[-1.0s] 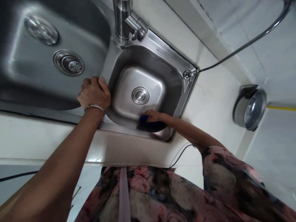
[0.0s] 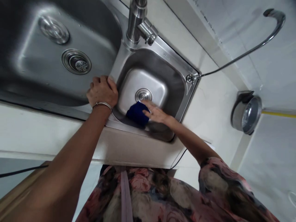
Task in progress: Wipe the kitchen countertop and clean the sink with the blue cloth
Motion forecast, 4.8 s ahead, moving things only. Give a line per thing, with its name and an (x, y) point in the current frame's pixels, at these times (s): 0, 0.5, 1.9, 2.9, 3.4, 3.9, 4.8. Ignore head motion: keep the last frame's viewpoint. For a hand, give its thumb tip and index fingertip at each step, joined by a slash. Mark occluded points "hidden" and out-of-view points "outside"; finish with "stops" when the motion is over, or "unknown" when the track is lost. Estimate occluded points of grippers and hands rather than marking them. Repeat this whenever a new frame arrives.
blue cloth: (138, 114) (153, 125) (181, 87) (167, 112) (161, 123) (174, 105) (170, 115)
right hand: (143, 111)/(140, 101) (154, 127)/(151, 123) (180, 98)/(179, 91) unknown

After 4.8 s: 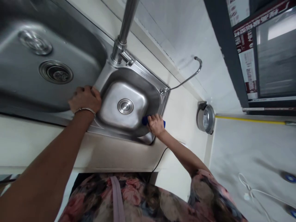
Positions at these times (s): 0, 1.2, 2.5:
blue cloth: (150, 121) (146, 105) (114, 73)
right hand: (148, 124)/(149, 122) (142, 114)/(142, 110) (111, 84)/(113, 71)

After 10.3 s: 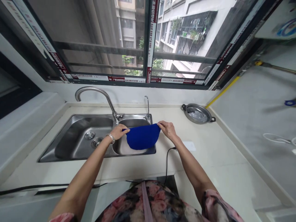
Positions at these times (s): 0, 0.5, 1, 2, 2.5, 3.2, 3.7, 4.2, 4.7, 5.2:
blue cloth: (142, 136) (139, 125) (135, 139) (147, 127) (146, 136) (141, 133) (143, 140) (133, 125) (137, 145) (138, 144)
left hand: (131, 131)/(128, 132) (126, 121)/(124, 121) (125, 134)/(125, 134) (115, 160)/(117, 157) (118, 163)/(120, 160) (117, 163)/(119, 160) (118, 163)/(120, 160) (118, 163)/(120, 160) (127, 159)/(129, 155) (130, 144)/(131, 140)
right hand: (158, 124)/(157, 125) (157, 116)/(157, 115) (151, 129)/(150, 130) (151, 113)/(151, 111) (144, 117)/(145, 118) (145, 118)/(144, 117) (141, 125)/(142, 125) (142, 127)/(142, 128) (140, 132)/(140, 127) (144, 134)/(140, 125)

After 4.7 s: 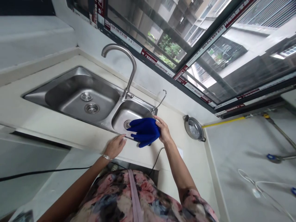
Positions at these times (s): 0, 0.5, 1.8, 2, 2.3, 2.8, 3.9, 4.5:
blue cloth: (145, 131) (144, 131) (141, 136) (141, 137) (140, 135) (140, 136) (138, 138) (136, 138)
left hand: (126, 140)/(126, 136) (137, 128)/(134, 123) (141, 126)/(139, 127) (143, 130)/(141, 133) (143, 129)/(142, 131) (143, 129)/(141, 131) (141, 131)/(138, 133) (137, 131)/(135, 133)
right hand: (155, 121)/(153, 116) (159, 125)/(156, 115) (150, 130)/(151, 128) (149, 129)/(150, 127) (147, 128)/(147, 126) (146, 129)/(144, 130) (147, 129)/(145, 129) (150, 126)/(147, 128)

